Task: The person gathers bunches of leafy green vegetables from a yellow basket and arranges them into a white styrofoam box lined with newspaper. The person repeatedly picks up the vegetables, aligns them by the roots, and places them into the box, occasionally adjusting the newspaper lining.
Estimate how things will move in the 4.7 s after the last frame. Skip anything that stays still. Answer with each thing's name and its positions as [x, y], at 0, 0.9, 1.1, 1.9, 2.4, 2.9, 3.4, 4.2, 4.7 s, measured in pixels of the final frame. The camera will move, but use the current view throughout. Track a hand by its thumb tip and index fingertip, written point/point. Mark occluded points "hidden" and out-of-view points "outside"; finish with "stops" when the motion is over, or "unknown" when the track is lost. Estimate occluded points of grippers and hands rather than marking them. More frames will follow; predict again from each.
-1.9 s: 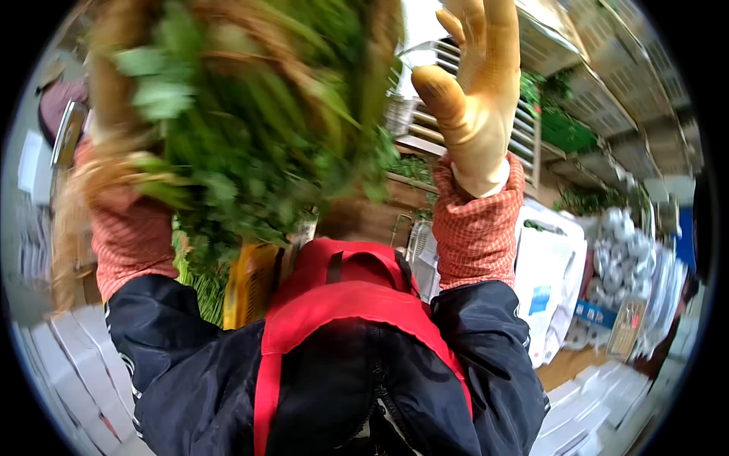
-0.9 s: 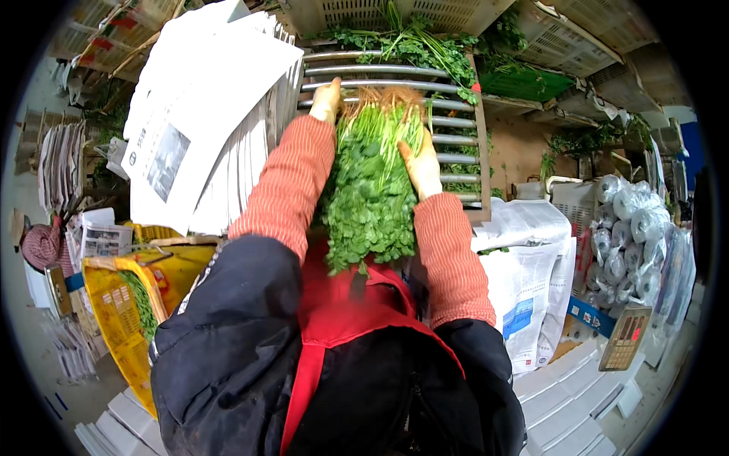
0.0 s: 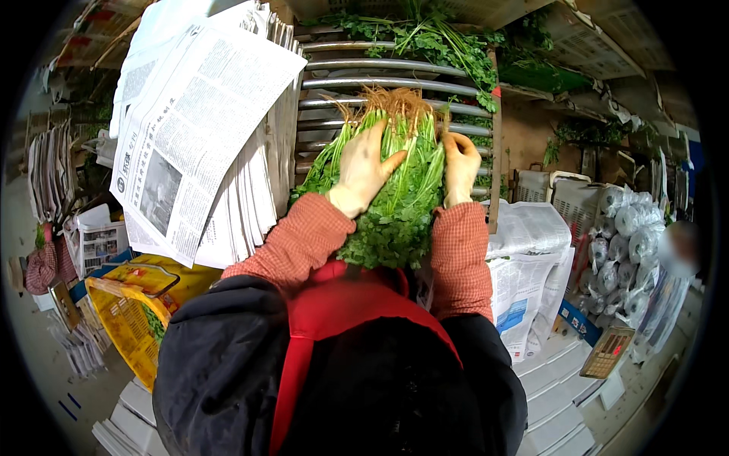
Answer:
left hand: [408, 158]/[385, 127] [396, 156]/[394, 138] [404, 167]/[407, 156] [415, 194]/[415, 189] [397, 190]/[397, 186] [397, 188]/[393, 185] [412, 191]/[419, 183] [431, 195]/[437, 185] [432, 191]/[438, 176]
right hand: [445, 137]/[445, 135] [419, 138]/[420, 132] [423, 134]/[424, 128] [463, 178]/[461, 171] [424, 140]/[424, 136] [445, 148]/[464, 129] [447, 171]/[454, 162] [460, 161]/[463, 155] [456, 197]/[460, 191]

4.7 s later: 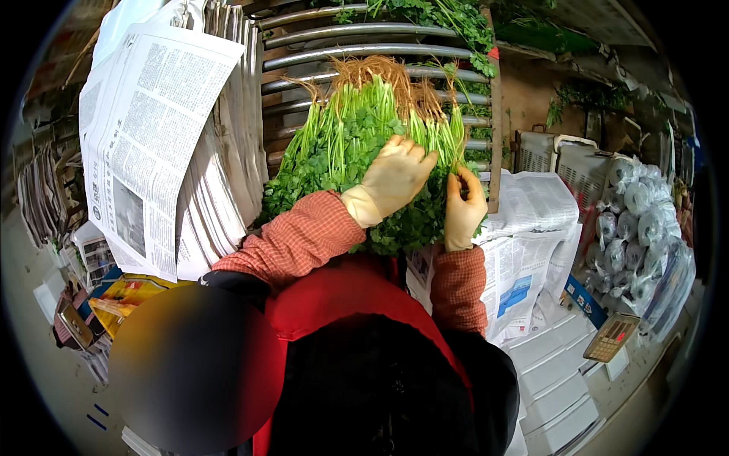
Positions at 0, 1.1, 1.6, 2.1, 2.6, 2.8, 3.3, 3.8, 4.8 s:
large bunch of cilantro with roots: [374, 152] [363, 151] [363, 154] [365, 151] [359, 153] [371, 152] [368, 149] [369, 153] [372, 155]
left hand: [424, 172]/[430, 155] [400, 174]/[409, 159] [390, 170]/[394, 159] [393, 174]/[392, 168] [390, 153]/[376, 121] [382, 139]/[362, 104] [391, 147]/[394, 120] [369, 137]/[350, 140] [369, 127]/[344, 120]
right hand: [451, 178]/[456, 170] [427, 123]/[434, 111] [397, 133]/[401, 126] [407, 100]/[408, 95] [388, 104]/[404, 89] [414, 105]/[415, 96] [418, 81]/[428, 63] [384, 99]/[386, 85] [373, 104]/[371, 93]

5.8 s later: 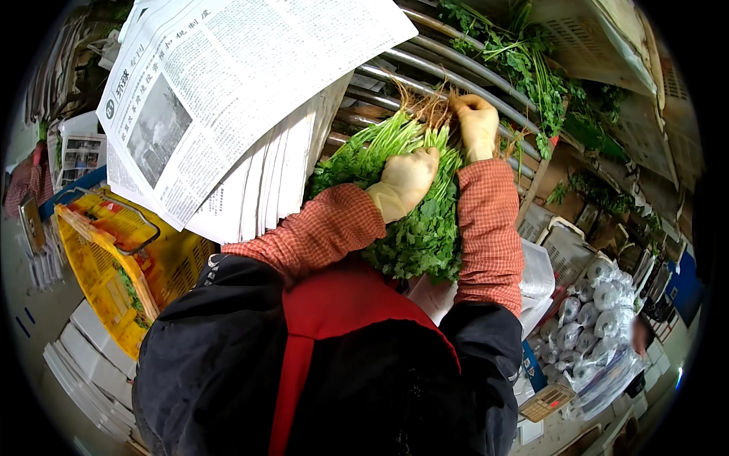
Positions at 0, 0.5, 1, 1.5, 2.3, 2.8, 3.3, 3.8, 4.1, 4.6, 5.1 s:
large bunch of cilantro with roots: [416, 180] [418, 184] [421, 185] [438, 187] [436, 189] [432, 190] [432, 191] [419, 187] [420, 194] [500, 349] [527, 370]
left hand: [423, 160]/[423, 162] [410, 155]/[402, 130] [402, 151]/[389, 138] [411, 162]/[381, 153] [429, 153]/[403, 142] [428, 176]/[401, 142] [428, 176]/[401, 142] [414, 164]/[392, 135] [423, 168]/[419, 144] [481, 355]/[489, 340] [507, 383]/[518, 376]
right hand: [456, 101]/[457, 100] [413, 122]/[421, 110] [430, 108]/[438, 102] [500, 189]/[508, 185] [432, 196]/[471, 168] [491, 176]/[499, 169] [490, 185]/[497, 186] [454, 189]/[479, 181] [441, 199]/[472, 187] [503, 362]/[532, 337] [529, 395]/[556, 367]

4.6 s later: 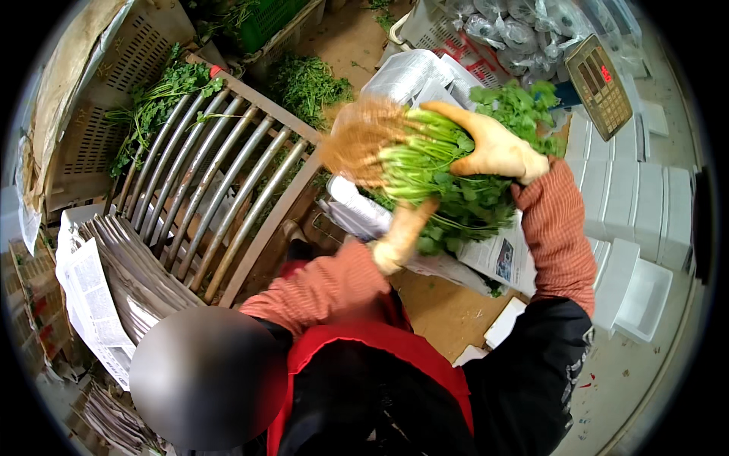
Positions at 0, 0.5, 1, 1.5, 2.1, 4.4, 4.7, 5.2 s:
large bunch of cilantro with roots: [439, 165] [497, 123] [473, 163] [467, 154] [459, 158] [461, 171] stops
left hand: [437, 200]/[434, 175] [521, 161]/[520, 137] [492, 192]/[493, 181] [488, 217]/[493, 216] [404, 153]/[393, 149] [448, 144]/[437, 139] [449, 144]/[437, 135] [444, 170]/[442, 151]
right hand: [456, 168]/[428, 108] [538, 131]/[495, 66] [484, 166]/[452, 150] [470, 169]/[447, 169] [447, 139]/[449, 136] [497, 171]/[508, 162] [507, 172]/[517, 154] [470, 167]/[482, 153]

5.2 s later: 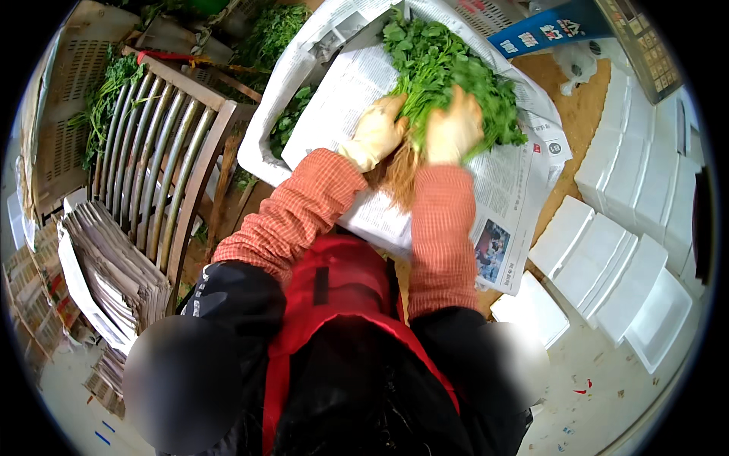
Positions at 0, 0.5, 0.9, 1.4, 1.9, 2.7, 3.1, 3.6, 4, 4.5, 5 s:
bunch of cilantro with roots: hidden hidden hidden hidden hidden [207, 407] [207, 407] [207, 407] [207, 407] [209, 408] [203, 387]
left hand: [403, 116]/[401, 91] [404, 118]/[390, 94] [427, 151]/[401, 113] [410, 132]/[406, 120] [411, 134]/[406, 123] [192, 337]/[183, 323] outside [251, 397]/[224, 397] [247, 393]/[225, 391] [223, 406]/[214, 406] [208, 373]/[204, 371]
right hand: [445, 111]/[464, 92] [423, 69]/[421, 49] [420, 75]/[424, 65] [431, 70]/[424, 53] [408, 86]/[411, 63] [351, 45]/[347, 33] [141, 280]/[132, 277] [188, 392]/[184, 396] [191, 386]/[185, 383] [198, 394]/[197, 400] [183, 385]/[180, 382]

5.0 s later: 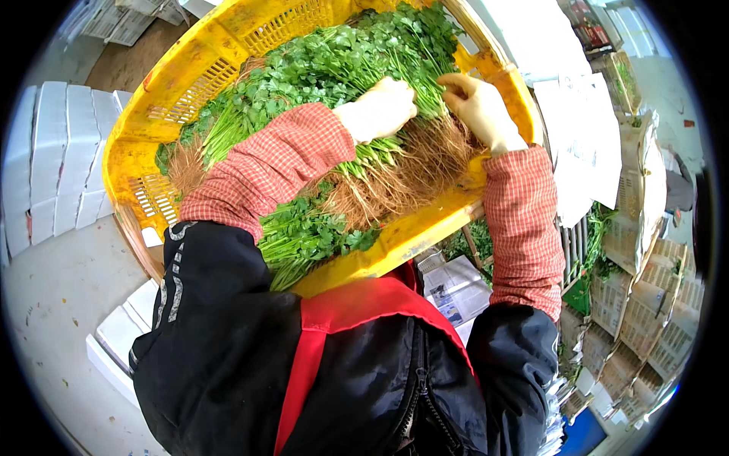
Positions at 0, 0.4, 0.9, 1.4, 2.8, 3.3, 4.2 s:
bunch of cilantro with roots: [399, 108] [394, 110] [396, 114] [400, 113] [394, 91] [392, 88] [417, 84]
left hand: [398, 120]/[401, 112] [397, 137]/[402, 130] [347, 182]/[383, 137] [376, 192]/[418, 143] [407, 164]/[418, 150] [406, 160]/[417, 147] [416, 150]/[443, 126]
right hand: [445, 98]/[443, 85] [441, 99]/[440, 86] [439, 99]/[438, 87] [439, 101]/[438, 89] [442, 99]/[457, 91] [449, 108]/[467, 103] [475, 125]/[470, 112]

